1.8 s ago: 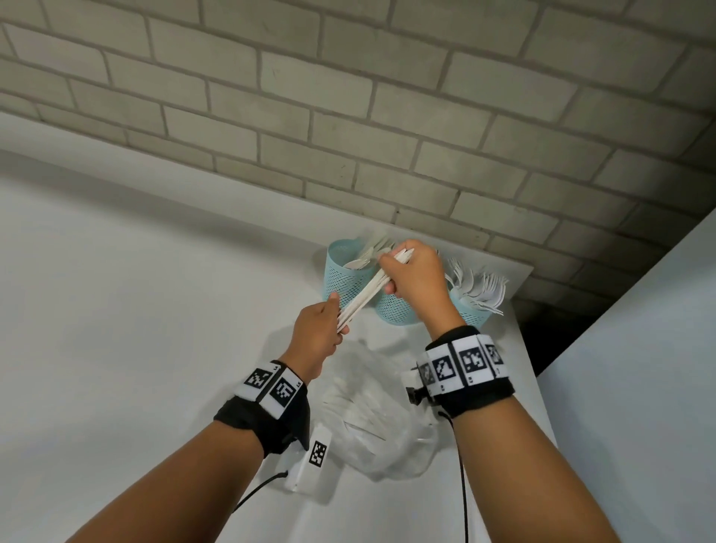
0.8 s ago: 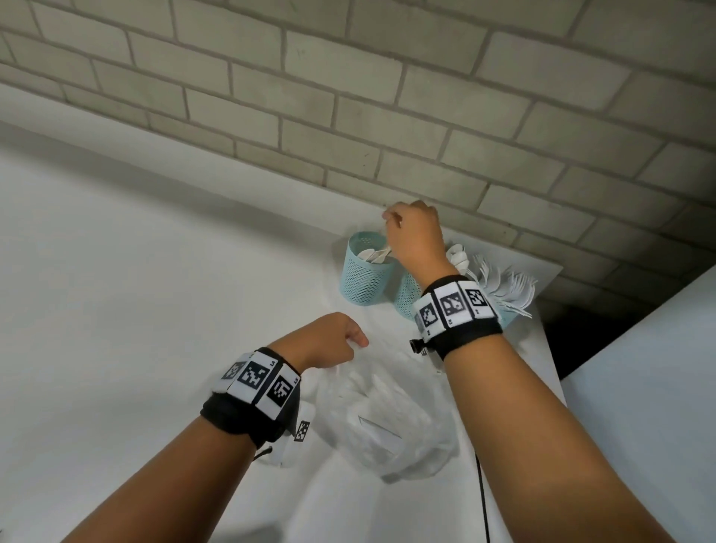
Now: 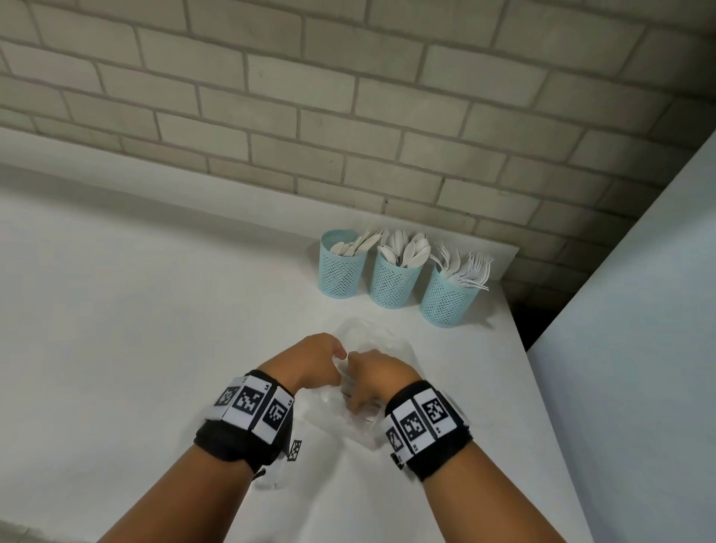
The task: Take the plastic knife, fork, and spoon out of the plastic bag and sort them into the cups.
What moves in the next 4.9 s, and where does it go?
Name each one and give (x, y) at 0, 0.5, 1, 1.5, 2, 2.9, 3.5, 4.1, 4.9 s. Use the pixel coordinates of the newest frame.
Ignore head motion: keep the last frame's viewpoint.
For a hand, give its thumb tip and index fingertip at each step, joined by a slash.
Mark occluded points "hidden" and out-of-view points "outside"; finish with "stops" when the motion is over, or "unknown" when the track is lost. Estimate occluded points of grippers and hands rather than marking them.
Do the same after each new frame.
clear plastic bag: (352, 392) (357, 388) (360, 384) (364, 388) (383, 382) stops
white plastic spoon: hidden hidden hidden (383, 326) (393, 293) (387, 302) (366, 296) (366, 292) (329, 264)
white plastic fork: hidden hidden hidden (376, 323) (388, 291) (375, 299) (362, 296) (345, 281) (323, 262)
white plastic knife: hidden hidden hidden hidden (386, 295) (392, 313) (419, 314) (403, 311) (399, 250)
white plastic knife: hidden hidden hidden hidden (383, 289) hidden hidden (377, 303) (382, 248)
left hand: (338, 380)/(344, 356) (333, 376)/(346, 351) (324, 370)/(339, 351) (335, 391)/(337, 344) (394, 310)/(398, 322) (377, 297)/(393, 319) (367, 289)/(375, 313) (376, 284)/(395, 308) (340, 264)/(351, 275)
right hand: (356, 403)/(343, 367) (348, 370)/(359, 374) (365, 376)/(365, 372) (372, 330)/(364, 317) (388, 284)/(382, 268) (392, 289)/(381, 286) (429, 283)/(415, 279) (390, 271)/(380, 278) (401, 219)/(395, 218)

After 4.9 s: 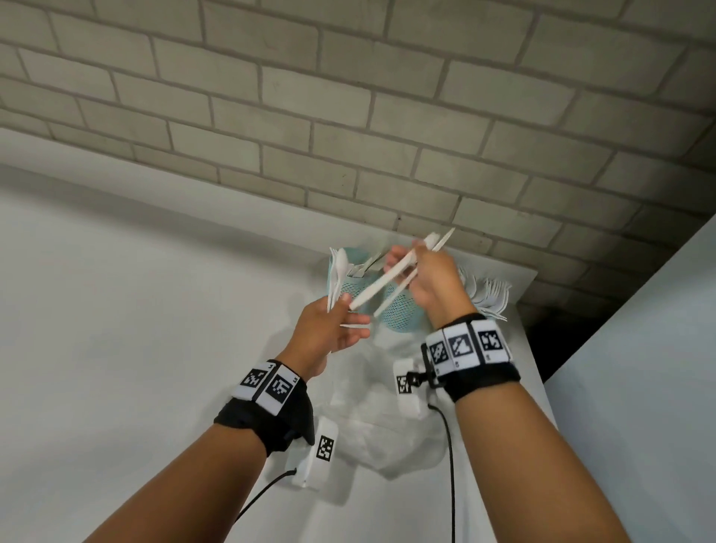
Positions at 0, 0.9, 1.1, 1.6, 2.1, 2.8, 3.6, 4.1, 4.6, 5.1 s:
light blue mesh cup of knives: (354, 282) (354, 282) (354, 282) (354, 282) (354, 282) (354, 282) (354, 282) (354, 282) (352, 281) (337, 287)
white plastic spoon: (337, 289) (338, 288) (342, 288) (366, 302) (381, 318) (401, 252) (421, 261) hidden hidden hidden
white plastic fork: (331, 287) (331, 284) (334, 281) (368, 296) (391, 306) (518, 256) (468, 287) hidden hidden hidden
left hand: (349, 290)/(360, 302) (346, 285)/(355, 287) (349, 285)/(356, 288) (368, 302)/(379, 320) (380, 311)/(387, 316) (414, 226)/(425, 211) (420, 227)/(436, 224) (404, 239)/(383, 204) (358, 305)/(321, 246) (358, 285)/(353, 264)
right hand: (415, 242)/(409, 241) (378, 221)/(365, 210) (367, 213)/(363, 213) (366, 267)/(363, 270) (396, 285)/(394, 273) (560, 220)/(551, 225) (480, 281)/(484, 267) (479, 271)/(487, 261) (347, 285)/(355, 282) (317, 266)/(375, 244)

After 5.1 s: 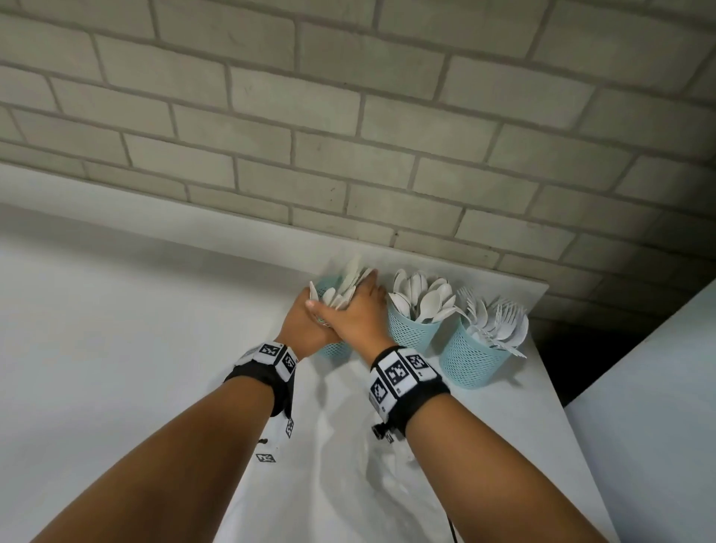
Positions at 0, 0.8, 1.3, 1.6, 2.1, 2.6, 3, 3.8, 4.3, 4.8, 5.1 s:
light blue mesh cup of spoons: (412, 329) (412, 329) (412, 329) (412, 329) (412, 329) (412, 329) (412, 329) (403, 338) (399, 360) stops
left hand: (356, 321)/(348, 293) (357, 337)/(324, 293) (355, 336)/(323, 290) (355, 334)/(323, 293) (353, 331)/(321, 295) (353, 336)/(320, 293) (350, 337)/(320, 289) (369, 341)/(342, 349) (423, 367)/(400, 295) (425, 361)/(410, 312) (414, 362)/(402, 304)
right hand: (307, 301)/(372, 269) (318, 275)/(336, 251) (329, 260)/(351, 250) (318, 271)/(380, 237) (307, 270)/(326, 259) (320, 257)/(369, 227) (330, 251)/(365, 232) (410, 334)/(413, 325) (410, 347)/(404, 353) (386, 336)/(466, 288) (373, 331)/(443, 258)

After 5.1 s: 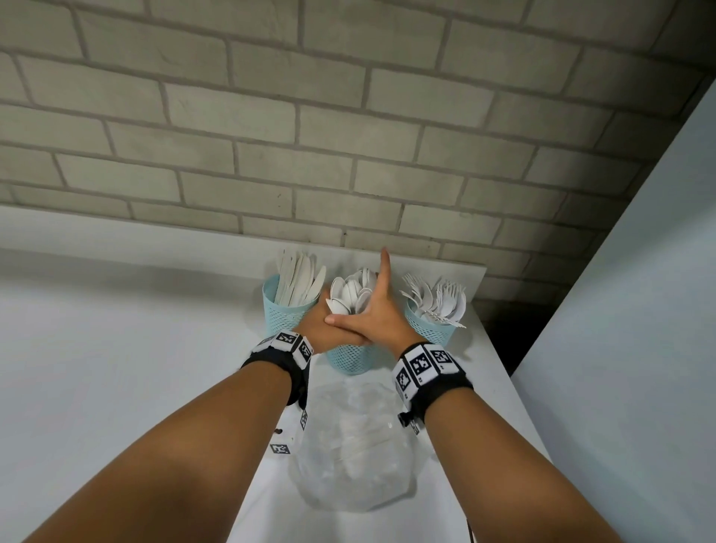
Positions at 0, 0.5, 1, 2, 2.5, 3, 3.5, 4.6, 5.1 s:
light blue mesh cup of spoons: (351, 347) (353, 347) (354, 345) (353, 345) (361, 335) (362, 336) (369, 330) (360, 327) (360, 327)
light blue mesh cup of forks: (432, 328) (432, 328) (432, 328) (432, 328) (432, 328) (432, 328) (432, 328) (429, 347) (428, 345)
left hand: (368, 346)/(353, 295) (369, 338)/(361, 305) (374, 342)/(345, 292) (369, 343)/(350, 295) (376, 333)/(356, 297) (387, 334)/(364, 303) (382, 332)/(358, 320) (446, 321)/(414, 296) (448, 340)/(416, 306)
right hand: (325, 319)/(384, 247) (318, 305)/(358, 244) (352, 265)/(363, 251) (333, 294)/(344, 265) (361, 267)/(365, 249) (350, 255)/(349, 253) (465, 240)/(460, 232) (408, 310)/(451, 266) (422, 289)/(425, 280)

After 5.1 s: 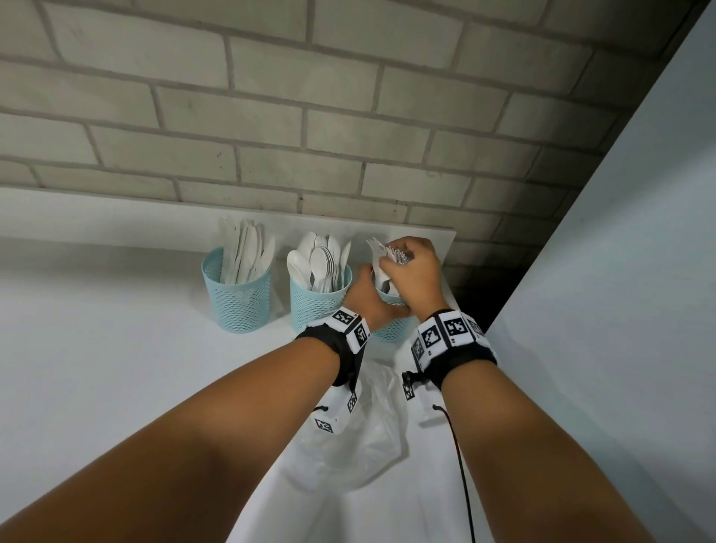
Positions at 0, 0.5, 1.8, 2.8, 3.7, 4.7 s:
clear plastic bag: (352, 437) (352, 437) (352, 437) (352, 437) (310, 456) (279, 427)
left hand: (413, 311)/(380, 276) (410, 310)/(381, 274) (413, 311)/(377, 271) (348, 348)/(321, 345) (299, 408)/(286, 398) (222, 369)/(232, 386)
right hand: (384, 258)/(388, 248) (363, 265)/(392, 227) (383, 252)/(387, 238) (427, 267)/(446, 252) (292, 369)/(311, 385) (336, 338)/(335, 340)

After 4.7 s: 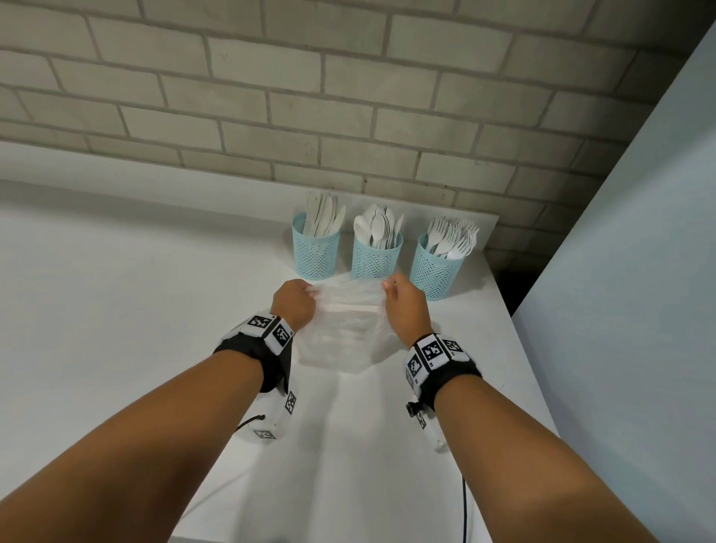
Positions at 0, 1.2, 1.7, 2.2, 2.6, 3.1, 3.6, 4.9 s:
clear plastic bag: (347, 322) (345, 324) (345, 318) (329, 314) (319, 312) (325, 306) (322, 298) hidden
white plastic knife: (349, 307) (352, 292) (362, 272) (349, 186) (318, 213) hidden hidden hidden
left hand: (304, 293)/(311, 306) (318, 276)/(321, 292) (319, 294)/(314, 301) (304, 291)/(302, 294) (302, 290)/(299, 294) (297, 283)/(304, 279) (319, 286)/(320, 274) (383, 249)/(373, 259)
right hand: (387, 281)/(387, 286) (357, 299)/(358, 300) (363, 273)/(361, 281) (353, 175)/(356, 177) (323, 203)/(325, 202) (295, 210)/(296, 201) (315, 332)/(336, 260) (376, 249)/(352, 265)

